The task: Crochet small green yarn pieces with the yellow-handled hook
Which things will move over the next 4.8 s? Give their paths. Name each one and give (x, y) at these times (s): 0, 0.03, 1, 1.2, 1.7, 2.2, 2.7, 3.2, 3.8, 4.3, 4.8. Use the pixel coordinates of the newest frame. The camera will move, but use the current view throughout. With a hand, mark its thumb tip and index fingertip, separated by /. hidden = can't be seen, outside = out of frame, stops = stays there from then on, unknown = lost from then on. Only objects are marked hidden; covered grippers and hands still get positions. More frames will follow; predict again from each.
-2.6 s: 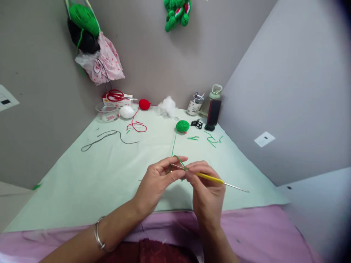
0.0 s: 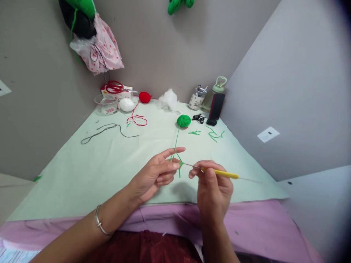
yellow-handled crochet hook: (222, 173) (223, 172) (215, 175) (217, 171) (215, 170) (205, 199) (220, 175) (218, 174) (196, 197) (216, 179) (212, 186)
left hand: (183, 165)/(186, 150) (183, 165)/(186, 151) (191, 168)/(188, 152) (185, 167)/(187, 153) (189, 170)/(191, 157) (188, 166)/(186, 151) (189, 166)/(188, 157) (190, 167)/(190, 159) (189, 166)/(187, 154) (184, 160)/(189, 157) (187, 166)/(189, 159)
right hand: (209, 166)/(201, 165) (210, 166)/(202, 165) (194, 167)/(189, 165) (200, 165)/(194, 164) (199, 164)/(192, 165) (189, 176)/(182, 169) (198, 167)/(189, 164) (199, 166)/(192, 165) (185, 174)/(180, 168) (195, 169)/(188, 166) (193, 171)/(187, 166)

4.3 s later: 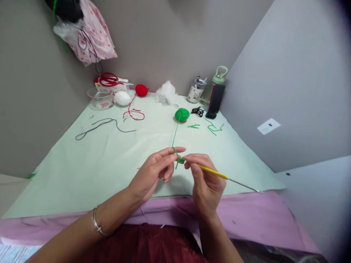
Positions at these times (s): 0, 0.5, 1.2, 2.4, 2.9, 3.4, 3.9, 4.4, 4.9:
yellow-handled crochet hook: (214, 172) (210, 179) (218, 161) (221, 165) (216, 161) (224, 173) (192, 189) (213, 164) (216, 160)
left hand: (181, 154)/(187, 150) (184, 160)/(187, 153) (182, 159)/(185, 149) (181, 159)/(184, 151) (181, 159)/(184, 152) (183, 159)/(185, 152) stops
right hand: (192, 163)/(185, 160) (190, 165)/(184, 160) (201, 160)/(192, 161) (199, 160)/(191, 158) (201, 160)/(191, 160) (196, 164)/(188, 160) (184, 167)/(179, 160) (194, 159)/(186, 157) (201, 158)/(193, 159)

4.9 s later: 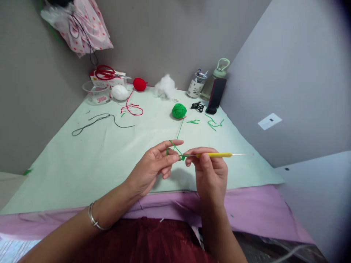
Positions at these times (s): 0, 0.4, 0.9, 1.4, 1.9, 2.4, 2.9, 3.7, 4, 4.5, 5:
yellow-handled crochet hook: (216, 155) (195, 186) (210, 168) (210, 154) (165, 122) (167, 111) (165, 113) (162, 124) (164, 128) (163, 121) (164, 106)
small green crochet piece: (183, 157) (183, 158) (184, 158) (181, 154) (139, 125) (140, 110) (147, 115) (149, 127) (150, 129) (148, 125) (148, 118)
orange thread snips: hidden hidden hidden hidden (153, 162) (201, 140) stops
left hand: (184, 155)/(184, 142) (185, 155)/(185, 143) (186, 156)/(186, 146) (184, 154)/(185, 146) (142, 125)/(139, 125) (140, 107)/(140, 111) (148, 109)/(147, 116) (153, 121)/(151, 127) (152, 124)/(150, 127) (151, 121)/(149, 127) (151, 118)/(157, 107)
right hand: (201, 153)/(192, 154) (187, 164)/(180, 158) (189, 160)/(182, 154) (195, 150)/(188, 150) (158, 163)/(153, 160) (175, 138)/(173, 128) (150, 112)/(150, 116) (149, 123)/(150, 126) (150, 127)/(150, 130) (148, 118)/(149, 127) (143, 108)/(148, 115)

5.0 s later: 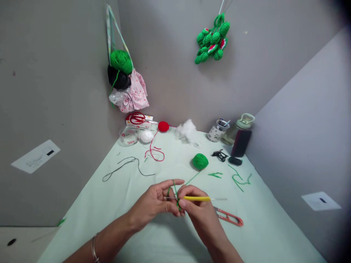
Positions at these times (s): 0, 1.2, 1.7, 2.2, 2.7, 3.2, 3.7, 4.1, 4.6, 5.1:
yellow-handled crochet hook: (197, 199) (221, 183) (215, 178) (222, 175) (218, 195) (221, 178) (227, 175) (224, 173) (225, 174) (226, 180)
small green crochet piece: (179, 205) (198, 176) (195, 172) (197, 174) (194, 173) (196, 173) (191, 168) (193, 173) (194, 171) (191, 170)
left hand: (184, 211)/(186, 183) (201, 177)/(200, 165) (196, 171)/(194, 156) (198, 172)/(197, 162) (195, 170)/(193, 161) (196, 170)/(197, 162) (193, 166)/(194, 161) stops
right hand: (177, 200)/(179, 200) (202, 176)/(200, 174) (198, 172)/(196, 169) (207, 172)/(200, 170) (199, 181)/(193, 170) (204, 172)/(199, 169) (209, 172)/(204, 168) (211, 173)/(203, 170) (211, 172)/(203, 169) (206, 174)/(201, 169)

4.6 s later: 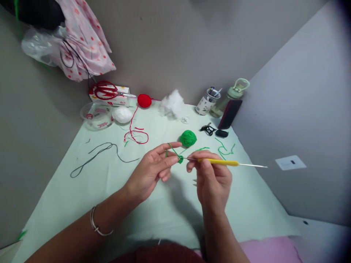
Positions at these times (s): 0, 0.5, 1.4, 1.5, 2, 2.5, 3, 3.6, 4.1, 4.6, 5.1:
yellow-handled crochet hook: (221, 162) (221, 169) (229, 165) (218, 161) (228, 163) (231, 171) (220, 179) (224, 162) (220, 165) (222, 164) (217, 165)
small green crochet piece: (180, 159) (177, 158) (179, 158) (179, 160) (188, 174) (182, 162) (181, 162) (181, 162) (184, 162) (180, 163) (185, 164)
left hand: (182, 156)/(183, 146) (181, 155)/(181, 149) (181, 157)/(183, 149) (182, 157)/(183, 147) (187, 168)/(187, 148) (184, 159)/(185, 149) (184, 160)/(186, 149) (180, 160)/(184, 150) (186, 162)/(190, 155) (184, 160)/(186, 149) (187, 163)/(187, 153)
right hand: (202, 160)/(193, 157) (195, 162)/(190, 158) (203, 161)/(194, 158) (202, 159)/(193, 158) (214, 165)/(202, 167) (202, 165)/(194, 161) (192, 167)/(186, 160) (211, 158)/(204, 159) (202, 161)/(194, 159) (206, 159)/(198, 159) (199, 161)/(190, 160)

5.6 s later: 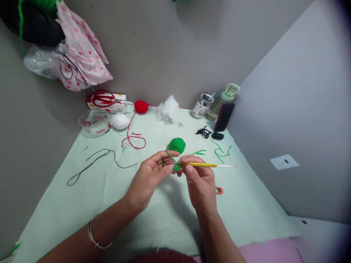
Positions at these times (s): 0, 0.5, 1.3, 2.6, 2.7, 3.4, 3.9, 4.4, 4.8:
yellow-handled crochet hook: (202, 165) (197, 169) (205, 174) (202, 175) (203, 176) (192, 187) (206, 166) (188, 199) (214, 169)
small green crochet piece: (177, 167) (177, 166) (191, 182) (179, 164) (180, 164) (177, 162) (174, 166) (177, 164) (175, 167)
left hand: (178, 163)/(179, 155) (179, 166)/(177, 155) (182, 178)/(189, 164) (179, 164)/(178, 157) (180, 164)/(178, 158) (177, 161)/(177, 155) (174, 162)/(175, 152) (179, 164)/(177, 153) (177, 164)/(178, 154)
right hand: (186, 164)/(182, 162) (176, 167)/(179, 166) (193, 182)/(197, 181) (179, 167)/(185, 167) (179, 167)/(184, 167) (180, 171)/(178, 163) (193, 162)/(184, 162) (178, 176)/(171, 168) (196, 164)/(188, 166)

